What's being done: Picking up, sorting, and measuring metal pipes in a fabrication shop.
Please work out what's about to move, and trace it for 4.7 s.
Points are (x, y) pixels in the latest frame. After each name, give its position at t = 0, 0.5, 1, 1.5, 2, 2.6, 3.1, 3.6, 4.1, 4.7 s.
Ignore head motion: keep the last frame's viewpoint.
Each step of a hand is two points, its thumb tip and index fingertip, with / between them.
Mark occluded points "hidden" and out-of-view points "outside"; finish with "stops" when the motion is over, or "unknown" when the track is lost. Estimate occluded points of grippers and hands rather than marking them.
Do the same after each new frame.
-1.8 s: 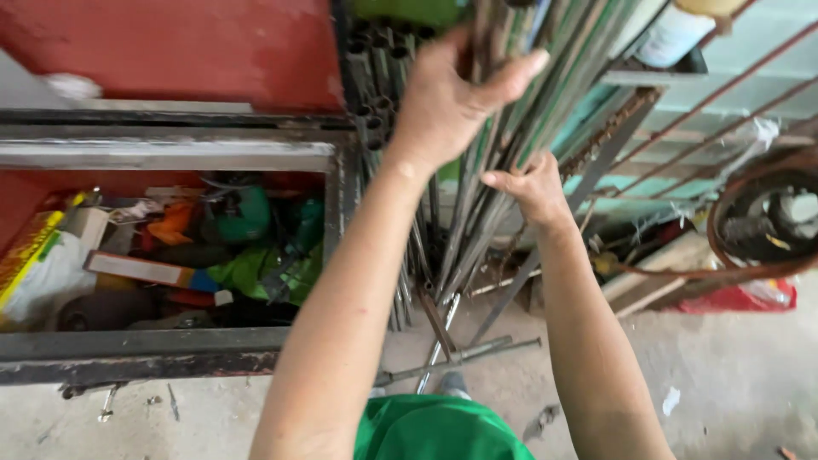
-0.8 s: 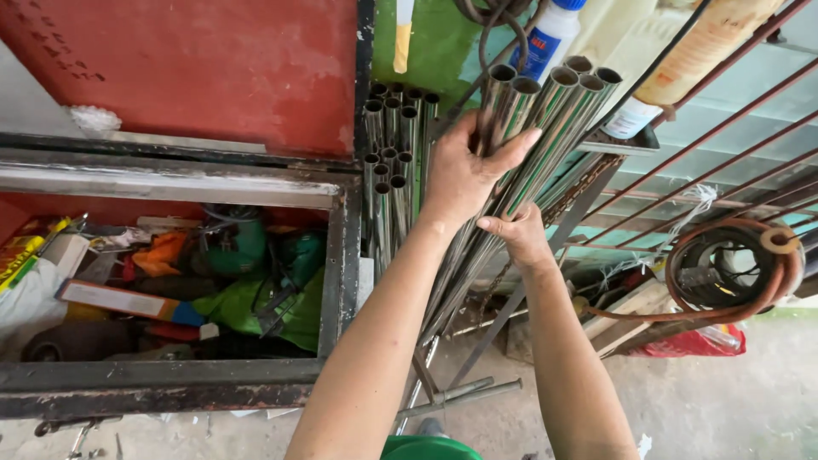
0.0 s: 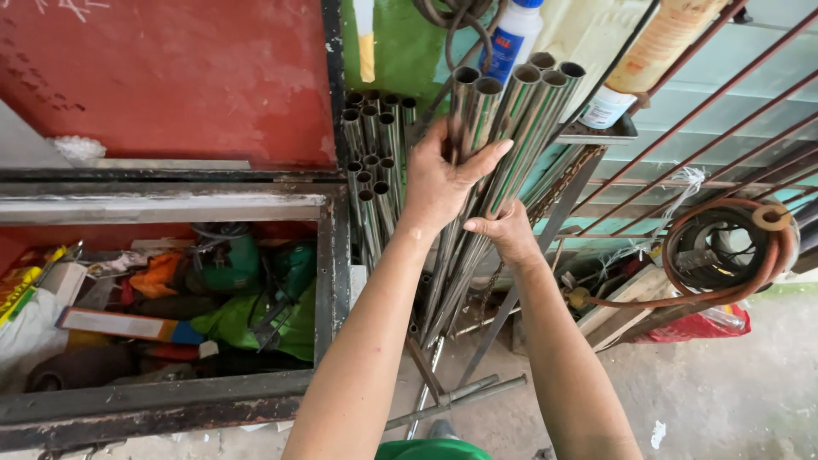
bundle of long steel pipes: (492, 192) (497, 200) (503, 199) (495, 209) (496, 208) (534, 202) (555, 188) (549, 181) (551, 177) (546, 187)
long steel pipe: (450, 166) (469, 164) (480, 165) (466, 168) (467, 159) (520, 179) (529, 174) (501, 164) stops
short steel pipe: hidden hidden hidden hidden hidden hidden (410, 261) (399, 256) (426, 265) (449, 264)
left hand: (503, 148)/(480, 136) (516, 146)/(491, 131) (525, 154)/(501, 132) (522, 176)/(486, 143) (529, 187)/(491, 138) (570, 201)/(522, 139) (551, 230)/(490, 192) (411, 204)/(380, 212) (442, 208)/(429, 229) (475, 209)/(469, 204)
right hand: (467, 226)/(492, 218) (462, 232)/(469, 207) (464, 235)/(477, 206) (453, 233)/(477, 193) (460, 235)/(472, 210) (490, 236)/(506, 198) (513, 212)/(527, 200) (507, 212)/(522, 198) (507, 208)/(521, 198) (506, 210)/(521, 191)

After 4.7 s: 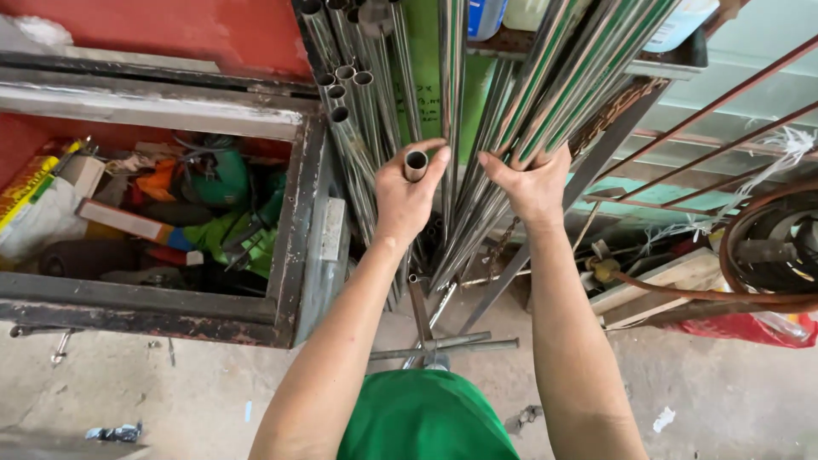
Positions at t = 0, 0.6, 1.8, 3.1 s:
bundle of long steel pipes: (534, 134) (545, 139) (530, 126) (517, 121)
long steel pipe: (451, 102) (444, 100) (426, 90) (426, 90)
short steel pipe: (408, 211) (405, 201) (392, 206) (377, 206)
left hand: (444, 151)/(442, 144) (447, 144)/(438, 135) (414, 154)/(394, 168) (394, 178)/(379, 185)
right hand: (483, 157)/(505, 137) (488, 165)/(510, 146) (487, 172)/(542, 146) (521, 212)/(566, 199)

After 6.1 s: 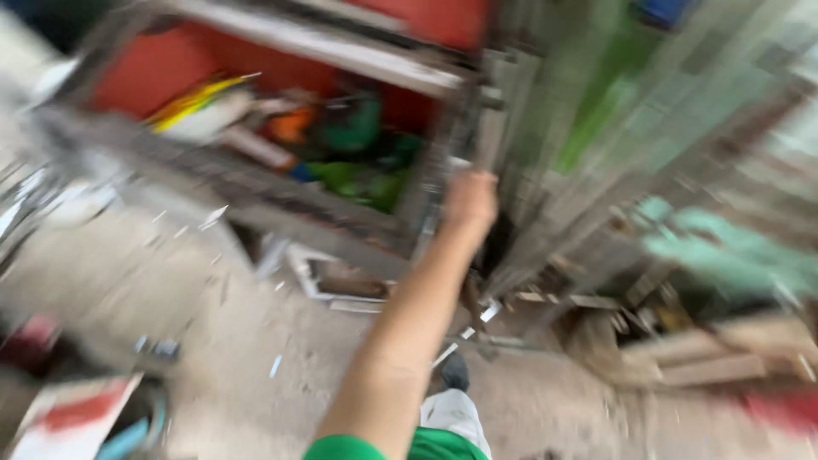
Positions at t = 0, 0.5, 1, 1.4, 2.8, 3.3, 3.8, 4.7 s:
yellow and black tape measure: hidden hidden hidden hidden outside outside outside (127, 260)
left hand: (487, 180)/(491, 181) (404, 344)/(397, 338) (258, 402)/(262, 404) (36, 436)/(30, 443) unknown

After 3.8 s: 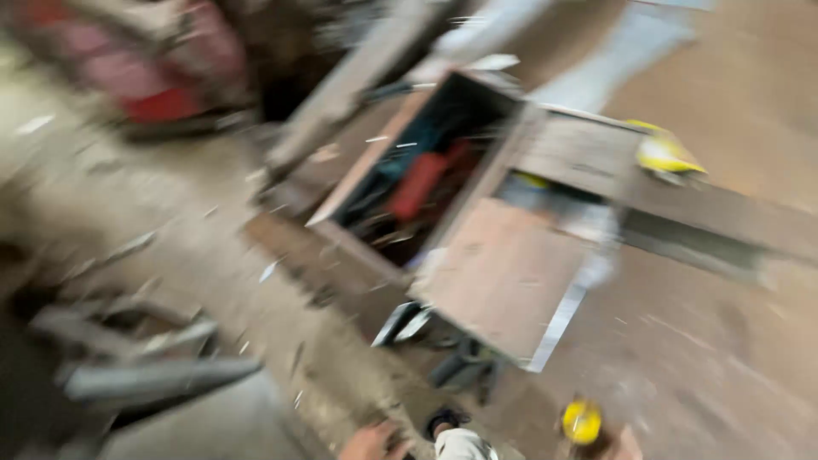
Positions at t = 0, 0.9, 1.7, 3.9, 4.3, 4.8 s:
yellow and black tape measure: (580, 422) outside (83, 234) outside outside outside
right hand: (602, 407)/(577, 394) outside (109, 243)/(121, 236) outside outside outside

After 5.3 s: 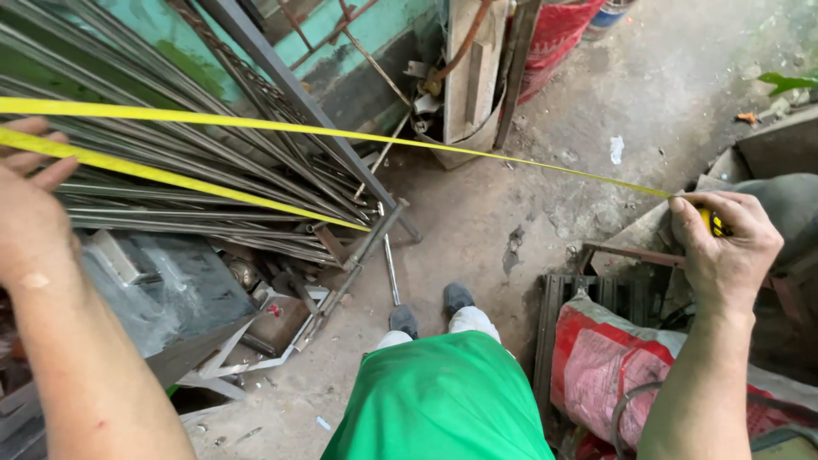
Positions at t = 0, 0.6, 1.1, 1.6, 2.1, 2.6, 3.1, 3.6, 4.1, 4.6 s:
yellow and black tape measure: (713, 222) (689, 205) (690, 202) (685, 198) (657, 181) (657, 175) (631, 181) (656, 180) (647, 204) (649, 194)
left hand: outside/(33, 130) outside/(8, 66) outside outside outside outside outside outside outside outside
right hand: (680, 202)/(692, 198) (636, 174)/(636, 173) (633, 175)/(640, 164) (628, 167)/(640, 158) (604, 158)/(622, 145) (608, 166)/(625, 149) (584, 162)/(595, 134) (600, 162)/(615, 147) (593, 159)/(603, 146) (595, 141)/(603, 130)

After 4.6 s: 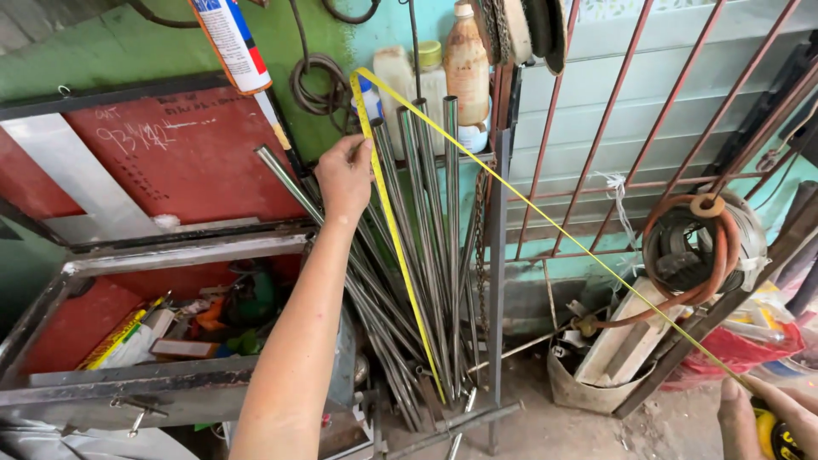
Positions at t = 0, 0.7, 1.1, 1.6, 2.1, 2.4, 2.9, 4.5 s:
yellow and black tape measure: (777, 434) (802, 443) (811, 441) (810, 451) (612, 444) (514, 427) (556, 449) (645, 287)
left hand: (368, 140)/(366, 138) (370, 136)/(372, 139) (452, 189)/(456, 183) (579, 321)/(565, 321) (558, 440)/(548, 450) (464, 427)/(474, 429) (352, 409)/(360, 404) (388, 261)/(396, 249)
right hand: (735, 396)/(745, 392) (757, 405)/(767, 399) (775, 408)/(796, 402) (742, 422)/(751, 417) (586, 429)/(589, 434) (491, 430)/(498, 423) (542, 458)/(547, 457) unknown

